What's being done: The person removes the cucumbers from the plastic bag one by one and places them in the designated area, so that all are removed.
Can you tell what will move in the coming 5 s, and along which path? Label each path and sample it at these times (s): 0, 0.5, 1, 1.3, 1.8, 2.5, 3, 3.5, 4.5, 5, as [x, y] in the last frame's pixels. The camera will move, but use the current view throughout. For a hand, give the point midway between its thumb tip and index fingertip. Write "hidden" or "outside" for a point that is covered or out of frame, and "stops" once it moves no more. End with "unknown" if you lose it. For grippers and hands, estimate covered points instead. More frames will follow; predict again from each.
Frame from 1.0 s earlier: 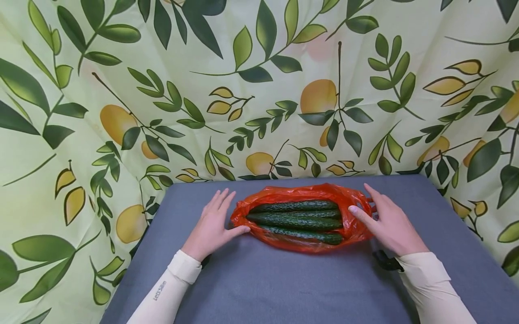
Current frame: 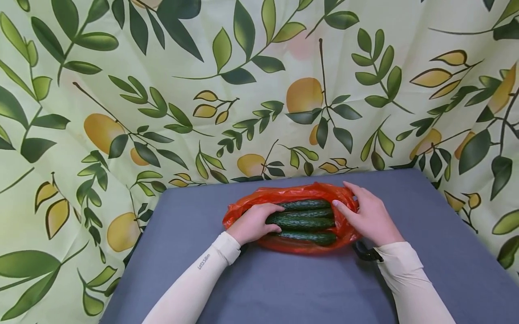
green cucumber: [289, 222] [289, 222] [288, 221] [287, 222] [291, 219] [309, 245] [272, 264] [265, 265] [266, 272] [267, 273]
left hand: [286, 221] [289, 222] [290, 222] [288, 221] [286, 220] [296, 245] [269, 264] [264, 265] [262, 274] [272, 260]

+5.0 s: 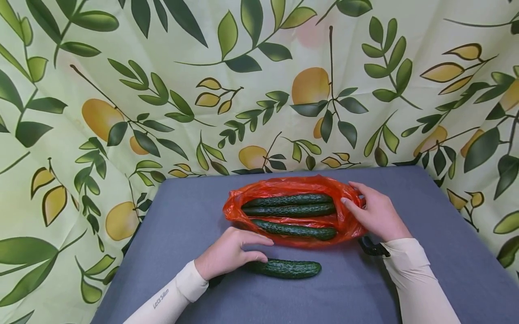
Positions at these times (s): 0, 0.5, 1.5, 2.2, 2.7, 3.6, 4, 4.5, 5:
green cucumber: [292, 231] [292, 231] [293, 232] [292, 214] [305, 212] [296, 246] [271, 278] [264, 292] [264, 288]
left hand: [274, 255] [293, 229] [293, 233] [293, 216] [305, 212] [293, 247] [275, 281] [268, 294] [269, 291]

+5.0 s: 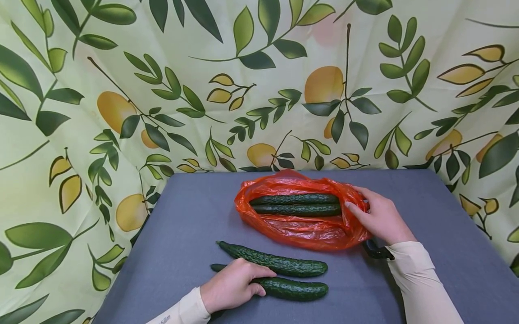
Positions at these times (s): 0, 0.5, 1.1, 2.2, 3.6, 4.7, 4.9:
green cucumber: [297, 210] [297, 210] [297, 210] [301, 210] [297, 210] [311, 205] [315, 211]
left hand: [276, 289] [274, 288] [294, 236] [314, 211] [306, 210] [319, 207] [325, 213]

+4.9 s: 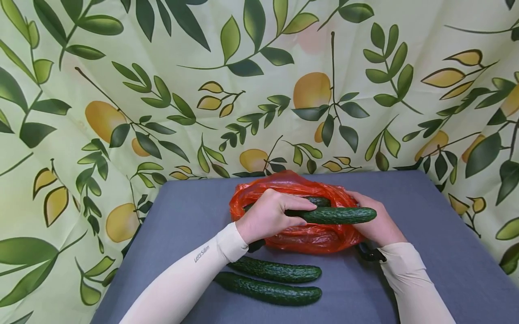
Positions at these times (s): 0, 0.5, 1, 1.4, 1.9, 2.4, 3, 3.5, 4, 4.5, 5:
green cucumber: [307, 215] [297, 238] [269, 264] [263, 274] stops
green cucumber: [313, 202] [313, 202] [313, 202] [313, 202] [313, 202] [313, 202] [313, 202] [290, 202] stops
left hand: [316, 217] [307, 243] [281, 269] [273, 278] [269, 280] [270, 280] [289, 219] [302, 201] [299, 202] [298, 204] [296, 200]

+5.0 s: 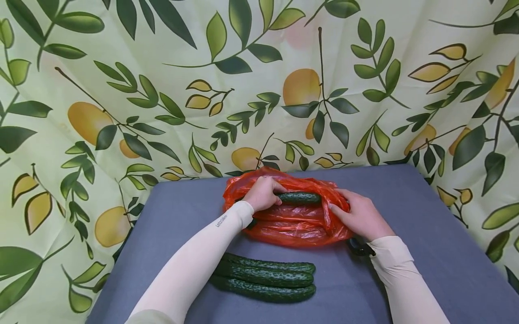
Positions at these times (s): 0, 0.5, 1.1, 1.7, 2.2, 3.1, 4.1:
green cucumber: [281, 197] [279, 196] [281, 195] [298, 194] [309, 201] [251, 240] [238, 246]
left hand: [288, 197] [286, 195] [285, 195] [301, 194] [308, 202] [253, 242] [239, 249]

